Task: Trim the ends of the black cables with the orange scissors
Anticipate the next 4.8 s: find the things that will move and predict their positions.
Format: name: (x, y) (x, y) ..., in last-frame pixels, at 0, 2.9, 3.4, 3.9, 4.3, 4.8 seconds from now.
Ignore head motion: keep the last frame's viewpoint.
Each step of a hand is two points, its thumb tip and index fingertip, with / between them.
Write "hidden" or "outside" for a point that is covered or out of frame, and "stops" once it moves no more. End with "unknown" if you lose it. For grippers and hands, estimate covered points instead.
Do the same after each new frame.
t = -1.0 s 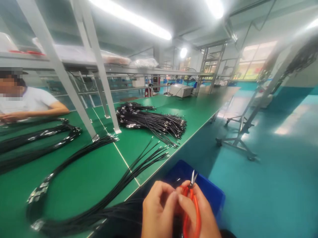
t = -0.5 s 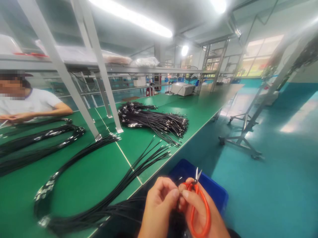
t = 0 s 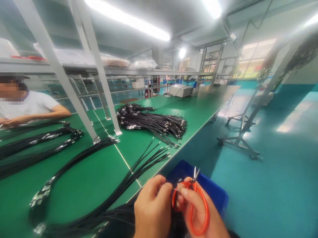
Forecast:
orange scissors: (194, 194) hidden (184, 214) (201, 203) (214, 194) (208, 190)
black cable: (175, 192) (166, 192) (171, 194) (175, 194) (179, 200) hidden
left hand: (166, 188)/(172, 188) (167, 191)/(167, 195) (170, 193)/(172, 198) (170, 193)/(172, 200) (173, 194)/(176, 195) (137, 170)/(140, 171)

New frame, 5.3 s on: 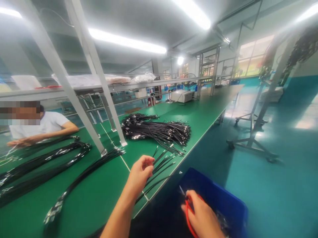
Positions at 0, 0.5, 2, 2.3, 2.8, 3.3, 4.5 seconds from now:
orange scissors: (189, 206) (219, 207) (211, 210) (206, 207) (203, 207) (203, 206) (198, 198)
black cable: (152, 165) (197, 208) (192, 213) (191, 212) (188, 210) (187, 209) (182, 207)
left hand: (153, 166)/(156, 163) (198, 211)/(194, 216) (190, 215)/(191, 226) (191, 215)/(190, 222) (188, 204)/(188, 214) (187, 202)/(181, 208) (185, 209)/(182, 217)
right hand: (185, 207)/(185, 202) (200, 200)/(204, 192) (191, 198)/(199, 195) (192, 200)/(195, 196) (189, 201)/(191, 197) (191, 202)/(191, 197) (185, 192)/(187, 187)

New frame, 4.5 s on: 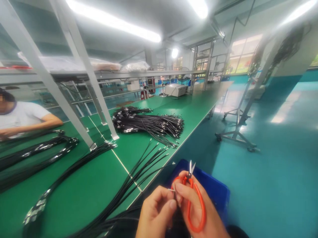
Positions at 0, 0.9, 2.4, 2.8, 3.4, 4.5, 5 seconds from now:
orange scissors: (190, 187) (184, 205) hidden (184, 215) hidden (193, 215) (193, 211)
black cable: (175, 196) (172, 197) (168, 193) (171, 194) (176, 193) (175, 197) (175, 198)
left hand: (178, 198)/(175, 205) (177, 197)/(176, 201) (169, 192)/(169, 193) (170, 194)/(174, 200) (174, 194)/(178, 198) (177, 199)/(172, 203) (177, 200)/(172, 205)
right hand: (178, 182)/(180, 177) (184, 196)/(176, 194) unknown

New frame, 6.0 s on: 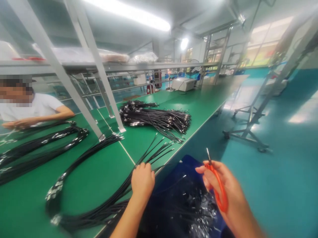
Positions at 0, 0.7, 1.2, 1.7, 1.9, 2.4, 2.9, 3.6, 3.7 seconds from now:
orange scissors: (214, 177) (210, 188) (210, 188) (205, 186) (200, 186) (199, 186) (197, 184) (193, 182) (192, 182)
black cable: (148, 166) (193, 191) (191, 189) (189, 192) (185, 190) (183, 189) (182, 185) (178, 186) (177, 186)
left hand: (150, 170)/(152, 171) (187, 189)/(190, 196) (188, 191)/(186, 198) (188, 194)/(186, 201) (188, 189)/(186, 192) (184, 181)/(182, 189) (170, 180)/(178, 177) (182, 188)/(176, 194) (181, 188)/(175, 194)
right hand: (204, 166)/(206, 164) (195, 184)/(200, 175) (197, 183)/(203, 174) (192, 181)/(195, 176) (190, 181)/(190, 177) (191, 185)/(189, 178) (186, 181)/(188, 176) (178, 176)/(185, 171) (179, 177)/(185, 171)

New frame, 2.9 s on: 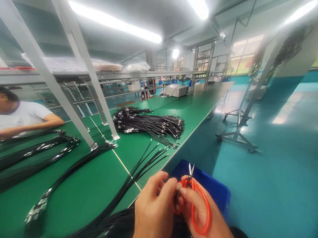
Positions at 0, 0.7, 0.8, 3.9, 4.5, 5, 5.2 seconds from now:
orange scissors: (191, 189) (188, 188) (187, 188) hidden (191, 195) (188, 216) (187, 213)
black cable: (177, 192) (173, 193) (173, 193) (170, 188) (175, 195) (169, 194) (169, 195)
left hand: (166, 188)/(173, 183) (177, 195)/(172, 202) (176, 195)/(171, 202) (169, 189)/(172, 193) (173, 195)/(175, 204) (170, 196)/(167, 200) (170, 197)/(168, 202)
right hand: (181, 187)/(183, 182) (173, 183)/(180, 177) (174, 184)/(180, 177) unknown

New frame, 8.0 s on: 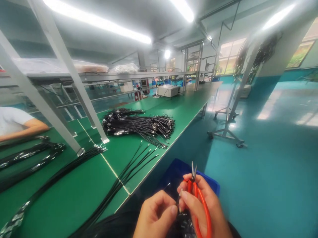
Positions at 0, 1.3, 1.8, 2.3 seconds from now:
orange scissors: (195, 191) (183, 192) (183, 193) (178, 192)
black cable: (178, 202) (170, 195) (168, 195) (162, 191)
left hand: (181, 204)/(173, 215) (171, 190)/(168, 196) (166, 190)/(164, 196) (155, 192)/(162, 192)
right hand: (180, 187)/(185, 179) (171, 191)/(175, 186) (171, 189)/(174, 186) (169, 185)/(168, 183)

